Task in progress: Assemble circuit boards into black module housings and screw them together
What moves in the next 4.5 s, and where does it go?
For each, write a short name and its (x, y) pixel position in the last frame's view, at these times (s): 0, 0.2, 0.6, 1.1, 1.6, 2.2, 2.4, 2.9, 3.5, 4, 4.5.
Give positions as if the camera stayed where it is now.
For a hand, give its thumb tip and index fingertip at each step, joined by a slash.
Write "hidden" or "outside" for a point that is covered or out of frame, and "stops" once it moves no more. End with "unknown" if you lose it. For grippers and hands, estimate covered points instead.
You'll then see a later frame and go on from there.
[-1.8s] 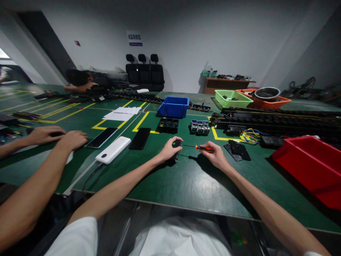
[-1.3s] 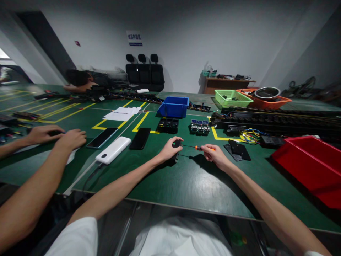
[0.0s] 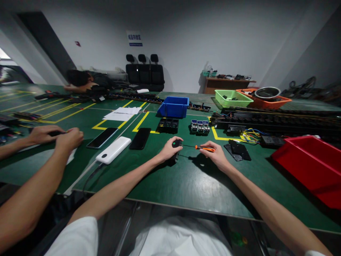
orange-handled screwdriver: (198, 147) (198, 147) (198, 147) (197, 147) (198, 146) (200, 144) (198, 147) (198, 146) (198, 146) (199, 145) (206, 141)
right hand: (202, 148)/(202, 148) (205, 143)/(201, 150) (201, 150)/(201, 149) (203, 145)/(201, 151) (202, 150)/(202, 148) (203, 147)/(202, 145) (202, 150)/(201, 148) (201, 149)/(201, 147) (202, 148)/(200, 147) (203, 149)/(202, 146) (209, 143)/(208, 142)

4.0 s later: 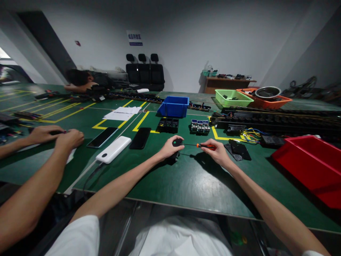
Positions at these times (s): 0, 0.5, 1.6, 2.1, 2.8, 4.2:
black module housing: (177, 145) (173, 143) (179, 147) (182, 144) (192, 147) (177, 143)
orange-handled screwdriver: (199, 145) (206, 141) (199, 145) (203, 141) (202, 140) (198, 147)
left hand: (184, 146)/(184, 141) (180, 143)/(180, 138) (180, 142)/(181, 137) (181, 141)/(179, 135) (188, 146)/(190, 143) (182, 143)/(179, 134)
right hand: (203, 148)/(202, 146) (209, 143)/(208, 141) (204, 145)/(203, 145) (207, 143)/(205, 142) (200, 151)/(200, 143) (201, 148)/(200, 149)

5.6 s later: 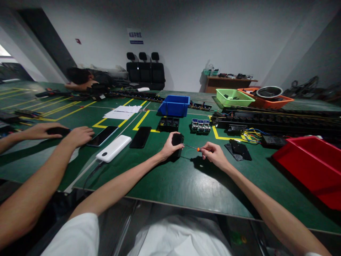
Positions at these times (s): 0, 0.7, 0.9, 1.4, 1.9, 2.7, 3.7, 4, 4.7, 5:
right hand: (201, 150)/(202, 152) (201, 152)/(202, 150) (204, 148)/(202, 147) (202, 148)/(202, 149) (206, 145)/(206, 146) (205, 146)/(207, 147) stops

